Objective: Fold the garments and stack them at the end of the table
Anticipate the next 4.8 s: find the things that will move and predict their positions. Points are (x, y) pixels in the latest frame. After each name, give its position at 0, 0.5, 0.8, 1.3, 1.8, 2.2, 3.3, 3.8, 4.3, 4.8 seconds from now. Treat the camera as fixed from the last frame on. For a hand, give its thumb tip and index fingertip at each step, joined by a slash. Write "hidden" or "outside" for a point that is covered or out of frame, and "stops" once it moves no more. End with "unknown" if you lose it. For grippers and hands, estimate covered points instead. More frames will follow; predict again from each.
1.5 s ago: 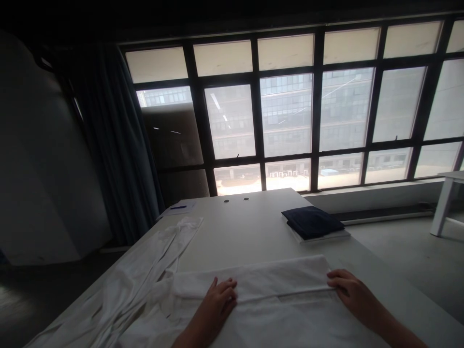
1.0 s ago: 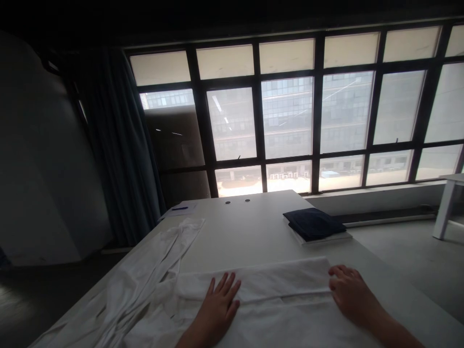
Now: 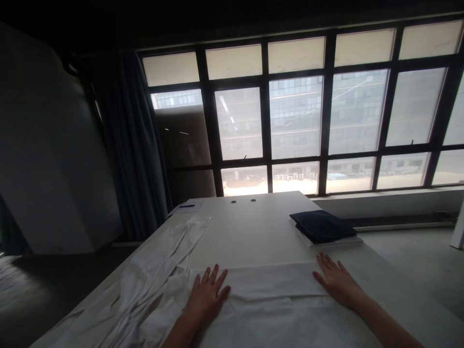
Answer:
white garment: (268, 309) (267, 309) (265, 309) (263, 309) (265, 312) (263, 315) (260, 315) (261, 315) (261, 313) (267, 312)
left hand: (229, 288)/(226, 271) (232, 286)/(230, 267) (236, 290)/(231, 271) (230, 289)/(224, 268) (228, 299)/(223, 276) (251, 305)/(253, 282) (190, 275)/(190, 276) (188, 276)/(187, 280) (220, 286)/(221, 272) (228, 294)/(223, 271)
right hand: (315, 273)/(317, 257) (299, 287)/(294, 265) (295, 286)/(293, 264) (292, 286)/(292, 264) (295, 283)/(294, 275) (278, 303)/(268, 281) (276, 304)/(269, 280) unknown

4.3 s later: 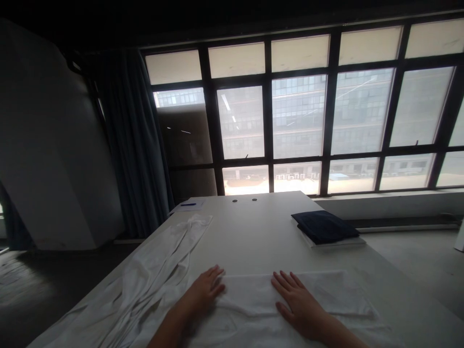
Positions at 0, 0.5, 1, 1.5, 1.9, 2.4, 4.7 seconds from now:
white garment: (262, 313) (268, 312) (275, 310) (277, 310) (273, 313) (298, 313) (295, 308)
left hand: (221, 285)/(221, 271) (229, 293)/(224, 269) (234, 292)/(233, 274) (258, 323)/(254, 282) (223, 314)/(223, 283) (235, 315)/(228, 285) unknown
right hand: (277, 304)/(270, 279) (314, 292)/(314, 269) (334, 285)/(337, 264) (306, 314)/(297, 285) unknown

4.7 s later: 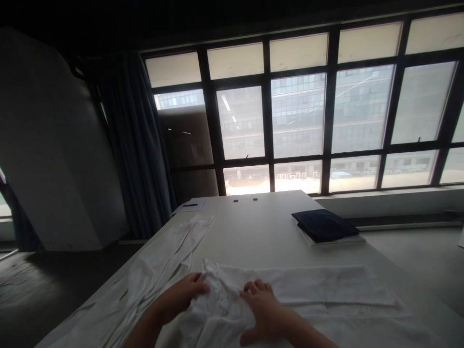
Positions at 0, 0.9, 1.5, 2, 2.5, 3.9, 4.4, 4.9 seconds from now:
white garment: (294, 304) (296, 305) (292, 307) (301, 310) (298, 307) (303, 296) (306, 296) (307, 295)
right hand: (244, 347)/(238, 296) (268, 275)/(269, 275) (255, 267)/(255, 270) (261, 270)/(262, 269) (262, 267)/(264, 268) (255, 311)/(248, 308) (264, 318)/(256, 318) (269, 337)/(268, 339)

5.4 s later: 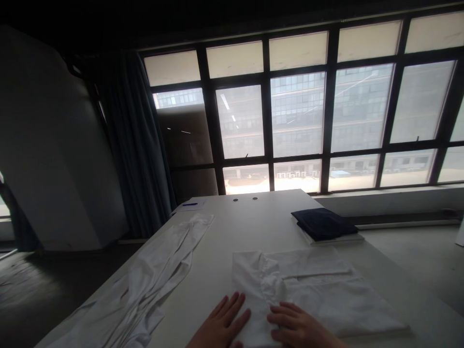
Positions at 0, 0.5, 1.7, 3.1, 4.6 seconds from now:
white garment: (304, 294) (307, 292) (302, 289) (302, 289) (297, 288)
left hand: (242, 346)/(252, 312) (231, 266)/(234, 263) (232, 268)/(233, 271) (239, 272)/(243, 265) outside/(248, 285)
right hand: (282, 346)/(272, 340) (264, 275)/(258, 267) (259, 262)/(258, 262) (270, 303)/(265, 292) (258, 308)/(248, 290)

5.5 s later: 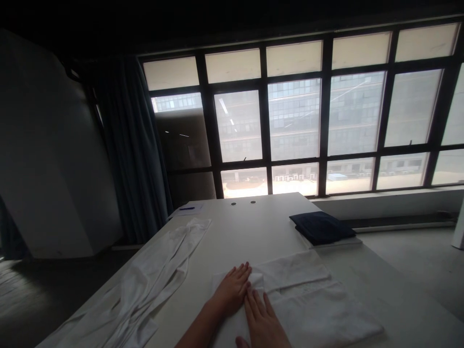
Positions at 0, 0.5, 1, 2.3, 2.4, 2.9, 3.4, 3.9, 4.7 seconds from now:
white garment: (294, 302) (288, 302) (282, 302) (295, 299) (294, 297) (295, 301) (296, 298) (300, 298) (304, 298)
left hand: (250, 283)/(253, 269) (259, 314)/(255, 269) (255, 324)/(257, 279) (273, 344)/(265, 281) (274, 347)/(266, 280) (278, 345)/(268, 276) (284, 333)/(273, 277) (289, 345)/(282, 289) (301, 347)/(287, 287)
right hand: (239, 343)/(241, 296) (313, 280)/(315, 270) (328, 295)/(325, 279) (329, 272)/(311, 248) (327, 272)/(308, 246) (320, 278)/(304, 248) (323, 268)/(307, 243) (324, 262)/(308, 238) (323, 263)/(308, 239)

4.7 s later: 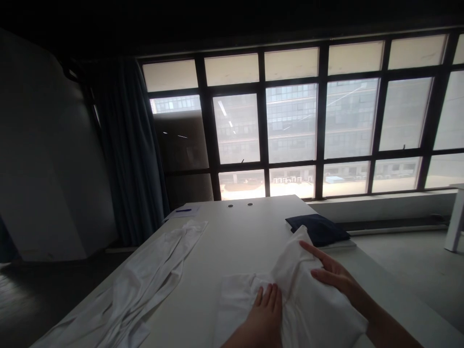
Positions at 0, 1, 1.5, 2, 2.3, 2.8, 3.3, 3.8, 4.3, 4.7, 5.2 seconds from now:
white garment: (297, 302) (302, 301) (290, 304) (260, 304) (258, 310) (257, 314) (258, 316) (260, 318) (261, 320) (255, 315) (247, 290)
left hand: outside/(282, 290) (293, 332)/(275, 268) (246, 294)/(247, 276) (227, 279)/(230, 280) (223, 270)/(227, 280) (229, 272)/(230, 281) (230, 274)/(229, 287) (230, 273)/(228, 291) (232, 280)/(231, 285) (231, 281)/(232, 281) (239, 323)/(240, 309)
right hand: (315, 266)/(302, 242) (315, 261)/(306, 239) (316, 256)/(307, 236) unknown

